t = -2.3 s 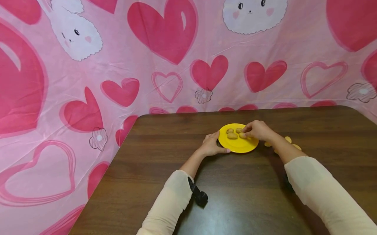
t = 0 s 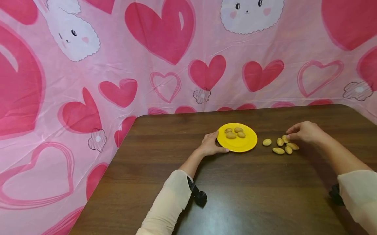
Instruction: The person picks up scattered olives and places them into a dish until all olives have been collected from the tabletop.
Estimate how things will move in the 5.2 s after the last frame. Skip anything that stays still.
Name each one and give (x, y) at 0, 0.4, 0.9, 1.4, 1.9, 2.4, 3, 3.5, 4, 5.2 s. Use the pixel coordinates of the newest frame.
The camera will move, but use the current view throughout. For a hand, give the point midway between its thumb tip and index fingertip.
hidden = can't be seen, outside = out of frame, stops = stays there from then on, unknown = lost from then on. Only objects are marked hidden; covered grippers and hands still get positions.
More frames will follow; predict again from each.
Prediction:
yellow-green olive: (286, 139) (286, 139) (285, 138) (285, 138) (285, 139) (284, 136) (276, 131) (266, 131) (254, 131) (233, 139)
right hand: (288, 136) (288, 138) (286, 138) (287, 138) (287, 138) (286, 136) (276, 131) (266, 130) (255, 131) (234, 139)

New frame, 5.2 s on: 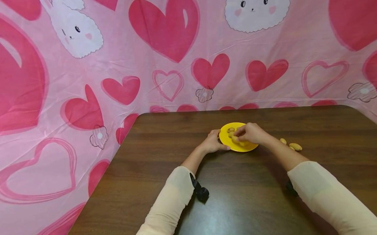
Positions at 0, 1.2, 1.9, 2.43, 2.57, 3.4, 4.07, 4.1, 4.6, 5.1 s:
right hand: (236, 138) (236, 140) (248, 131) (263, 130) (268, 131) (292, 136) (300, 145) stops

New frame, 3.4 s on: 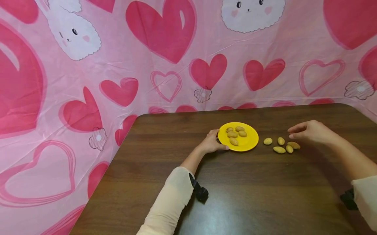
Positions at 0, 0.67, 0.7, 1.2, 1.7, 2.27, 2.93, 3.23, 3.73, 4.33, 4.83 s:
yellow-green olive: (294, 145) (294, 145) (294, 145) (293, 145) (294, 143) (292, 139) (284, 134) (277, 133) (266, 134) (252, 137) (246, 139)
right hand: (290, 135) (298, 144) (298, 144) (298, 146) (297, 144) (295, 140) (286, 135) (279, 133) (268, 134) (253, 136) (248, 138)

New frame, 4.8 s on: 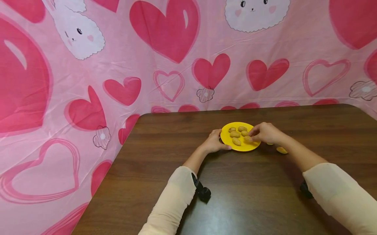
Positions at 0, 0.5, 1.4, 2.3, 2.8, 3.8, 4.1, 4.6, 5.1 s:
right hand: (251, 139) (247, 141) (249, 141) (264, 133) (276, 132) (288, 137) (287, 140) stops

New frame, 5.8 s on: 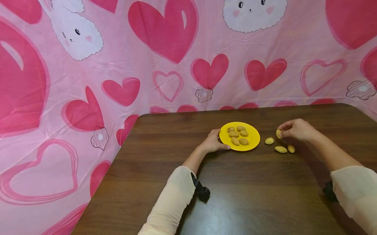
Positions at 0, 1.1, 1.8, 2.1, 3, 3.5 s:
yellow-green olive: (279, 134) (265, 129) (251, 132) (249, 137) (247, 139) (247, 139)
right hand: (280, 134) (265, 128) (251, 132) (249, 135) (247, 138) (247, 138)

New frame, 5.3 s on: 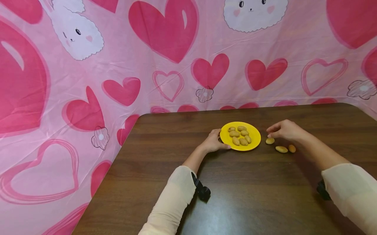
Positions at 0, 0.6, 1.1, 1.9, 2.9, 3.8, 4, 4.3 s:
yellow-green olive: (270, 140) (269, 141) (268, 139) (264, 134) (254, 131) (244, 134) stops
right hand: (269, 135) (270, 141) (269, 139) (265, 134) (253, 131) (244, 134) stops

